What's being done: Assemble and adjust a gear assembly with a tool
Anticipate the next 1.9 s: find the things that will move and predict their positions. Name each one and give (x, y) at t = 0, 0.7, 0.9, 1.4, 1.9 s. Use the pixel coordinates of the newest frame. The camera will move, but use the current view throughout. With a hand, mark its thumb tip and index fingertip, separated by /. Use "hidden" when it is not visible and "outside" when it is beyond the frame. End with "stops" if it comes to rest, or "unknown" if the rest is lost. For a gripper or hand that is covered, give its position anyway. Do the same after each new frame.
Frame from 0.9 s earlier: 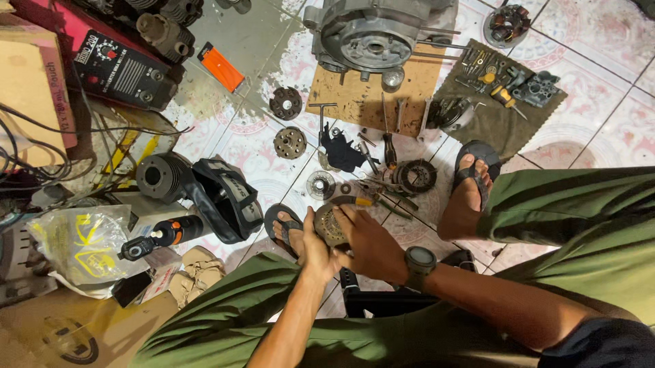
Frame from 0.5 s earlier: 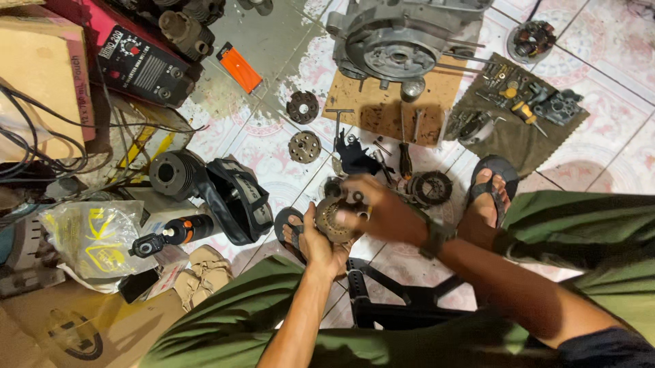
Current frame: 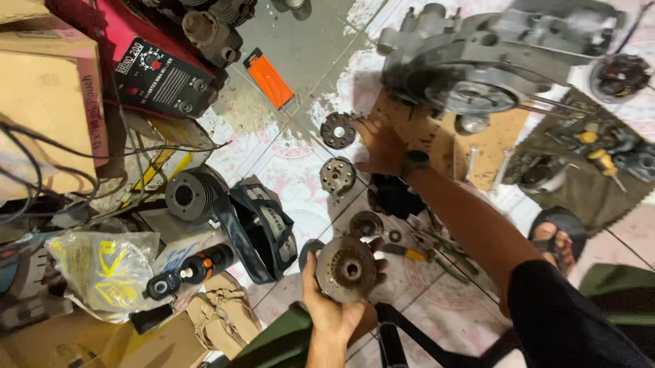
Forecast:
round toothed metal clutch gear: (346, 270) (313, 233) (307, 232) (284, 275) (301, 363)
dark clutch basket with spring cups: (338, 131) (334, 124) (329, 118) (365, 232) outside
left hand: (310, 252)/(358, 235) (275, 224)/(317, 203) (266, 225)/(316, 202) (223, 274)/(294, 226) (228, 361)/(318, 295)
right hand: (360, 158)/(351, 121) (337, 150)/(327, 103) (334, 153)/(322, 91) (369, 258)/(351, 120) outside

